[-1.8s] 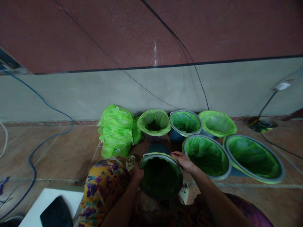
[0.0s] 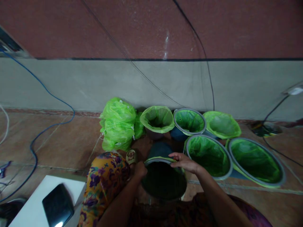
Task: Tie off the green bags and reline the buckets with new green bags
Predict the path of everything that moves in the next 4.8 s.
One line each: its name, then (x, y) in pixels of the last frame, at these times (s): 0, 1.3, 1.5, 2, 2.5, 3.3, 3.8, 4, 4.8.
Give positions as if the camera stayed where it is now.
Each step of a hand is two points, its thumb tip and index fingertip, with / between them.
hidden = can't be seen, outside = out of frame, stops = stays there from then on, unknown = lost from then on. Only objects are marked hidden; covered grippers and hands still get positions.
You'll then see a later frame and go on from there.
right hand: (171, 166)/(168, 157) (172, 154)/(171, 151) (172, 152)/(172, 150) (163, 157)/(163, 153) (165, 159)/(164, 156) (165, 166)/(162, 157) (167, 161)/(165, 157) (165, 161)/(163, 158) (160, 162)/(158, 158)

